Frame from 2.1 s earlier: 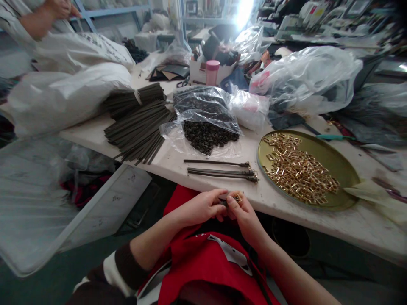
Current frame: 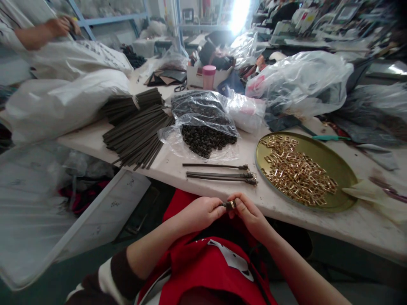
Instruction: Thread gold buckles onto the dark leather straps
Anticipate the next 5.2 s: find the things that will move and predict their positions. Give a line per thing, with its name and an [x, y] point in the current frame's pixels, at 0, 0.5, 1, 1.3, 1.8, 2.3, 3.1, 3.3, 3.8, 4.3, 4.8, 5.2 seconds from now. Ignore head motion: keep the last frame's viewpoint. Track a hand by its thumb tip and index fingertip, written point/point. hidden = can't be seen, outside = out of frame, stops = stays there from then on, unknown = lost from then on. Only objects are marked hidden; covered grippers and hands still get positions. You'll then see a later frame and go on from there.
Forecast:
dark leather strap: [226, 205] [224, 174] [217, 179] stops
gold buckle: [233, 204] [245, 169] [248, 173] [250, 176] [253, 181] stops
dark leather strap: hidden hidden [146, 145] [135, 139] [195, 207] [194, 186] [206, 209] [208, 215] [212, 217] [219, 205] [220, 199] [220, 198]
small dark leather loop: hidden hidden hidden hidden hidden [218, 146] [241, 179] [239, 183] [226, 191] [227, 192] [231, 191] [226, 194]
left hand: [226, 210]/[225, 217] [223, 171]/[222, 169] [151, 142]/[148, 143] [138, 136]/[142, 140] [209, 197]/[211, 198] [203, 171]/[208, 167] [220, 198]/[224, 201] [221, 207]/[229, 205] [225, 203]/[232, 207] [224, 204]/[228, 212] [222, 202]/[227, 202] [219, 199]/[222, 209]
right hand: [234, 200]/[228, 204] [244, 169]/[243, 165] [244, 173]/[244, 167] [245, 173]/[247, 166] [223, 163]/[223, 169] [218, 148]/[217, 149] [244, 178]/[240, 174] [242, 182]/[241, 181] [227, 190]/[227, 190] [230, 191]/[228, 190] [233, 192]/[230, 185] [227, 197]/[223, 190]

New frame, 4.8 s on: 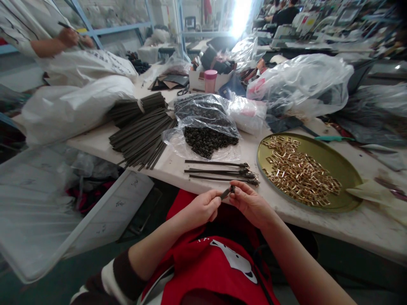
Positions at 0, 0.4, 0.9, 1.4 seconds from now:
dark leather strap: [222, 197] [222, 196] [221, 201] [224, 180]
left hand: [223, 199]/[229, 200] [221, 197]/[223, 207] [222, 205]/[223, 213] [223, 183]/[224, 186]
right hand: [235, 190]/[232, 184] [228, 195]/[225, 188] [230, 195]/[229, 194] [228, 185]/[224, 187]

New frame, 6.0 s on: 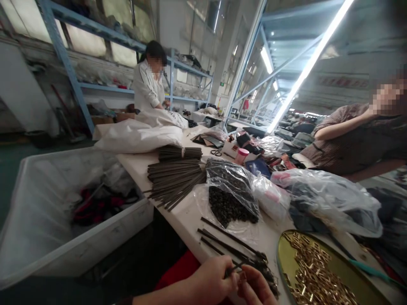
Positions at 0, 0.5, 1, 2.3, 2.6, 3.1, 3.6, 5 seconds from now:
dark leather strap: [230, 271] [212, 296] outside outside outside outside [268, 301] [264, 293]
gold buckle: hidden hidden hidden outside outside outside [273, 300] [259, 293]
left hand: [235, 279]/[235, 282] [209, 304]/[210, 299] outside outside outside outside outside outside/[256, 303]

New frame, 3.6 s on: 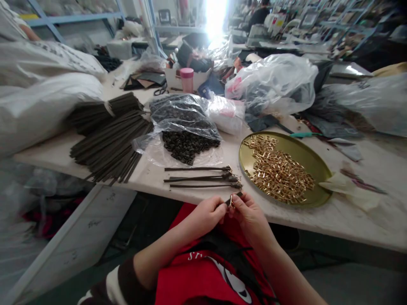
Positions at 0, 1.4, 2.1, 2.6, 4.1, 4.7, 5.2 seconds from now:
dark leather strap: [227, 203] [224, 199] [220, 196] [221, 194] [222, 208] [227, 209] [228, 205]
gold buckle: [231, 200] [221, 201] [219, 201] [219, 201] [226, 209] [229, 210] [229, 206]
left hand: [226, 207]/[226, 216] [220, 210]/[220, 209] [218, 201]/[215, 206] [217, 199]/[215, 204] [225, 209]/[223, 214] [228, 211]/[227, 216] [228, 208]/[226, 211]
right hand: [234, 197]/[234, 199] [222, 201]/[224, 198] [220, 195]/[220, 199] [220, 197]/[220, 198] [234, 211]/[228, 208] [232, 210]/[234, 211] [234, 208]/[233, 208]

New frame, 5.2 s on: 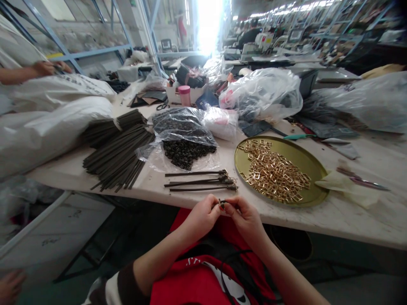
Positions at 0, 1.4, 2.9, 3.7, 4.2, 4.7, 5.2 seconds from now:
dark leather strap: [220, 203] [227, 210] [204, 185] [210, 181] [209, 186] [208, 202] [204, 203]
gold buckle: [221, 204] [232, 213] [206, 183] [209, 183] [210, 183] [209, 199] [208, 200]
small dark leather loop: hidden hidden [212, 158] [213, 179] [212, 186] [213, 191] [214, 196]
left hand: [220, 207]/[220, 210] [231, 214]/[236, 207] [207, 182]/[211, 186] [211, 183]/[215, 185] [208, 191]/[212, 177] [208, 205]/[209, 181] [208, 203]/[203, 183]
right hand: [225, 206]/[225, 207] [232, 207]/[231, 213] [216, 160]/[214, 159] [210, 182]/[217, 184] [212, 189]/[212, 188] [211, 198]/[207, 195] [209, 204]/[206, 199]

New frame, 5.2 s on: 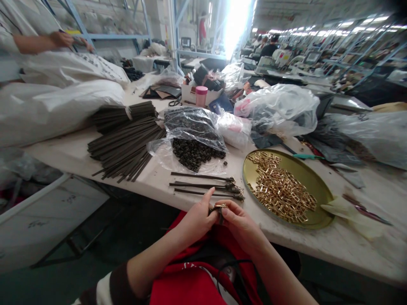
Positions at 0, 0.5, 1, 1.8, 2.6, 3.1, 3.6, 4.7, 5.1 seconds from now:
dark leather strap: [215, 209] [220, 212] [223, 220] [218, 222] [223, 232] [221, 229] [218, 219] [216, 230] [215, 225]
gold buckle: [219, 207] [228, 202] [229, 216] [232, 215] [232, 221] [229, 221] [225, 218] [224, 232] [226, 223]
small dark leather loop: [226, 204] [227, 209] [224, 214] [220, 220] hidden hidden [221, 219] [219, 232] [220, 225]
left hand: [218, 210]/[214, 188] [224, 218]/[227, 221] [223, 221]/[224, 230] [218, 226]/[221, 220] [221, 234]/[217, 248] [222, 234]/[214, 247] [216, 222]/[214, 230] [215, 235]/[208, 244] [216, 230]/[209, 237]
right hand: [223, 212]/[218, 206] [232, 201]/[234, 201] [225, 217]/[223, 217] [226, 215]/[224, 221] [228, 224]/[225, 229] [227, 225]/[222, 231] [229, 216]/[223, 218] [227, 230]/[227, 233] [228, 225]/[228, 226]

